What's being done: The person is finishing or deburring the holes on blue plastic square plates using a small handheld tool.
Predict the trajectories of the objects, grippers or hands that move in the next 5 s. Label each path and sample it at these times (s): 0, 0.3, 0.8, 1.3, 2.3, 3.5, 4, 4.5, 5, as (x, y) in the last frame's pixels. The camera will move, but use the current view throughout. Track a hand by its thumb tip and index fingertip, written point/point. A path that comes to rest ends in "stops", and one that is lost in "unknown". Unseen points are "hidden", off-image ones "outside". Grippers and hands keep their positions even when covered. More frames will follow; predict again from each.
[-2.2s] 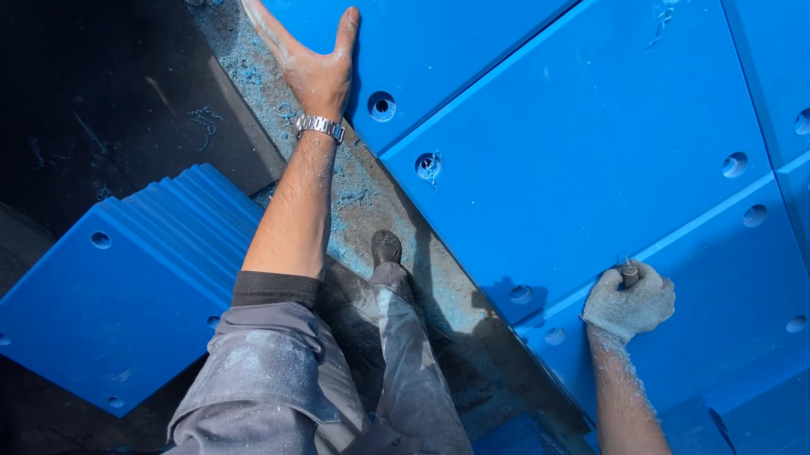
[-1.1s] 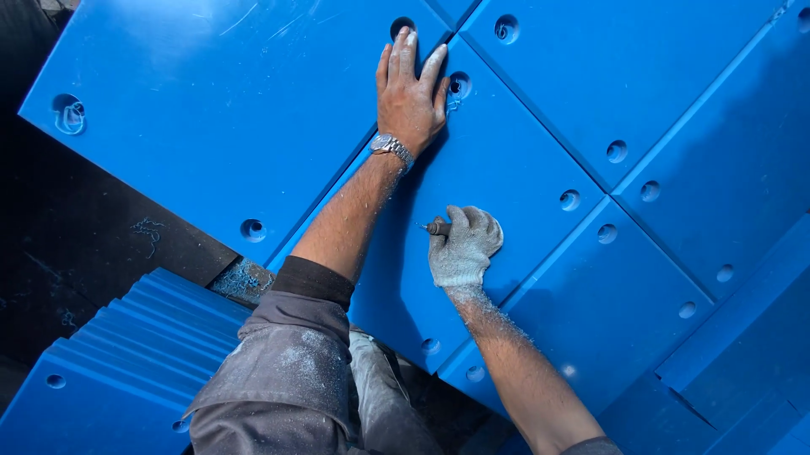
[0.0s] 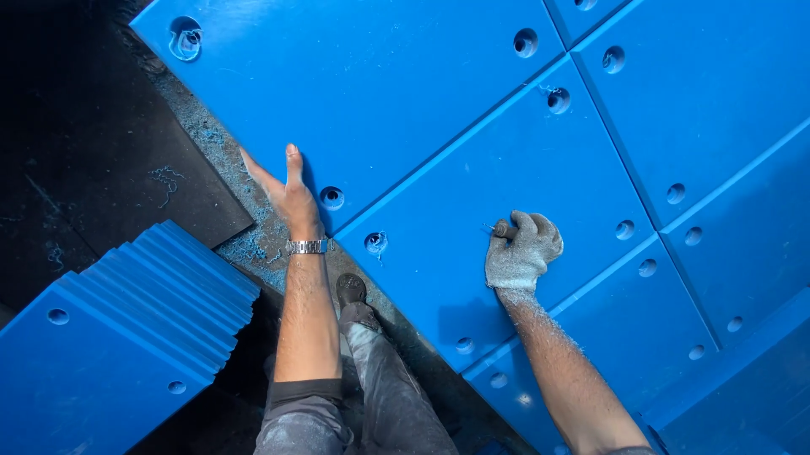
small handheld deburring tool: (502, 230) (504, 229) (508, 227) (450, 238) (436, 245) (429, 246) (426, 248) (429, 246) (461, 347)
blue plastic plate with corner holes: (354, 76) (352, 91) (357, 168) stops
left hand: (290, 148)/(234, 151) (269, 162)/(242, 154) (345, 266)/(335, 241) (315, 228)/(323, 227) (319, 219)/(325, 216) (287, 191)/(267, 166) (379, 245)/(375, 236) (370, 300)/(360, 279) (245, 414)/(244, 400)
right hand: (503, 224)/(517, 216) (501, 223)/(515, 215) (513, 229)/(515, 218) (448, 242)/(456, 240) (434, 249)/(443, 240) (428, 247)/(436, 238) (427, 248)/(440, 239) (426, 258)/(449, 240) (457, 344)/(470, 339)

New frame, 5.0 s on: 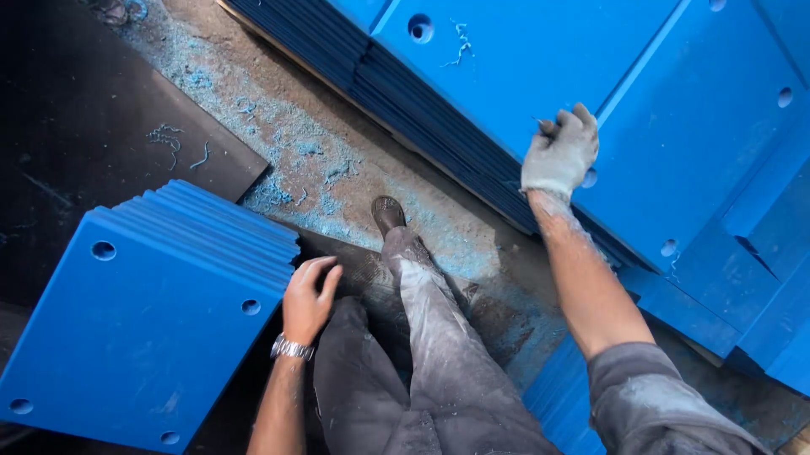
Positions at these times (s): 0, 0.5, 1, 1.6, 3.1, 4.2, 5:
small handheld deburring tool: (547, 128) (466, 176) (336, 152) (232, 330) (230, 319) (206, 313) (96, 242)
left hand: (338, 271)/(332, 260) (228, 354)/(188, 343) (267, 335)/(218, 313) (237, 367)/(159, 359) (225, 365)/(134, 372) (215, 361)/(124, 367) (172, 341)/(65, 359)
right hand: (540, 128)/(555, 112) (462, 177)/(455, 165) (334, 173)/(321, 156) (233, 338)/(243, 325) (226, 326)/(246, 315) (205, 307)/(208, 319) (103, 239)/(96, 224)

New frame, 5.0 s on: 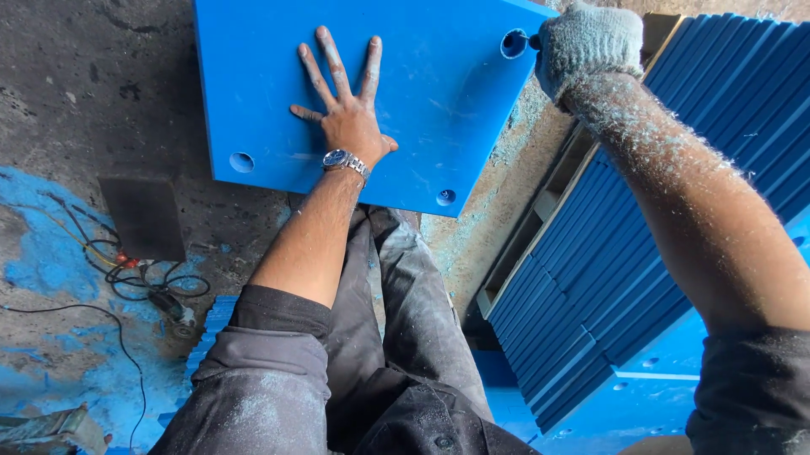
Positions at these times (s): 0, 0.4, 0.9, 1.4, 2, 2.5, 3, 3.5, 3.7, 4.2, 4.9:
small handheld deburring tool: (535, 42) (529, 69) (522, 42) (494, 110) outside outside (239, 6) outside outside outside (254, 93)
left hand: (401, 142)/(377, 43) (404, 143)/(379, 45) (404, 147)/(382, 49) (407, 148)/(382, 49) (288, 127)/(192, 69) (277, 120)/(211, 82) (279, 117)/(212, 77) (277, 119)/(209, 77) (278, 120)/(209, 79) (278, 117)/(209, 77) (281, 125)/(212, 83)
right hand: (549, 59)/(565, 46) (523, 75)/(539, 88) (550, 27)/(532, 42) (504, 110)/(487, 119) outside outside (233, 2)/(259, 35) outside outside outside (253, 106)/(270, 105)

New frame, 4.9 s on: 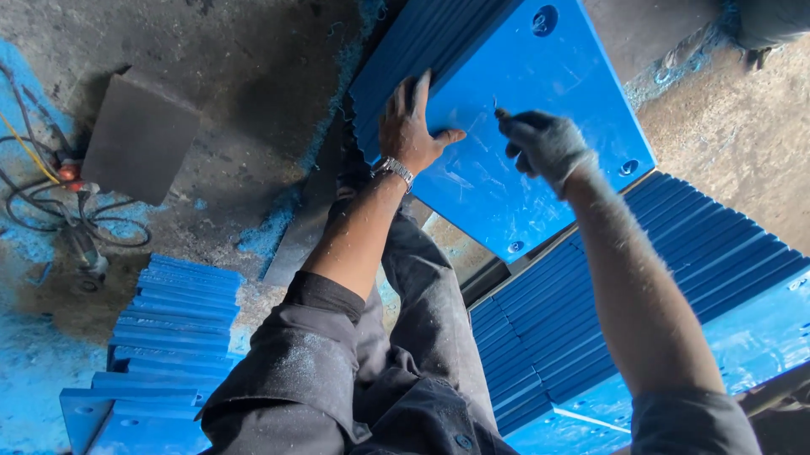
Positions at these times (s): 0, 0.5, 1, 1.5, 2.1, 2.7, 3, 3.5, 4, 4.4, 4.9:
small handheld deburring tool: (502, 116) (412, 162) (416, 172) (390, 181) (428, 195) (550, 257) (543, 257) (543, 337) (566, 439) outside (539, 300)
blue plastic plate with corner holes: (525, 133) (525, 133) (525, 133) (525, 133) (525, 133) (528, 157) (498, 171) (517, 242) (641, 396) (613, 408) (613, 408)
left hand: (464, 138)/(422, 74) (408, 189)/(365, 135) (413, 189)/(363, 145) (411, 189)/(366, 146) (411, 187)/(368, 141) (396, 186)/(384, 160) (372, 208)/(352, 197) (396, 191)/(377, 179) (641, 348)/(617, 323) (712, 408)/(702, 397) (494, 257)/(516, 229)
right hand: (504, 129)/(501, 129) (418, 175)/(432, 163) (417, 185)/(436, 182) (401, 163)/(399, 179) (439, 197)/(424, 198) (529, 260)/(534, 260) (527, 260)/(532, 255) (545, 346)/(540, 337) (562, 437)/(556, 436) (585, 446)/(573, 443) (540, 309)/(538, 300)

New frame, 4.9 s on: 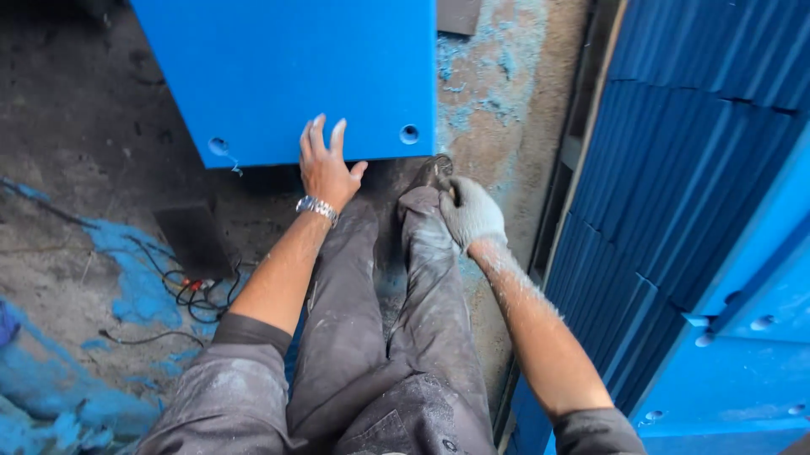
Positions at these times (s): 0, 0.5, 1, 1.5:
small handheld deburring tool: (444, 182) (395, 142) (418, 127) (387, 138)
left hand: (367, 168)/(346, 125) (334, 152)/(314, 77) (311, 128)/(308, 71) (316, 130)/(306, 72)
right hand: (446, 191)/(452, 182) (389, 150)/(398, 148) (413, 131)/(429, 137) (388, 134)/(382, 146)

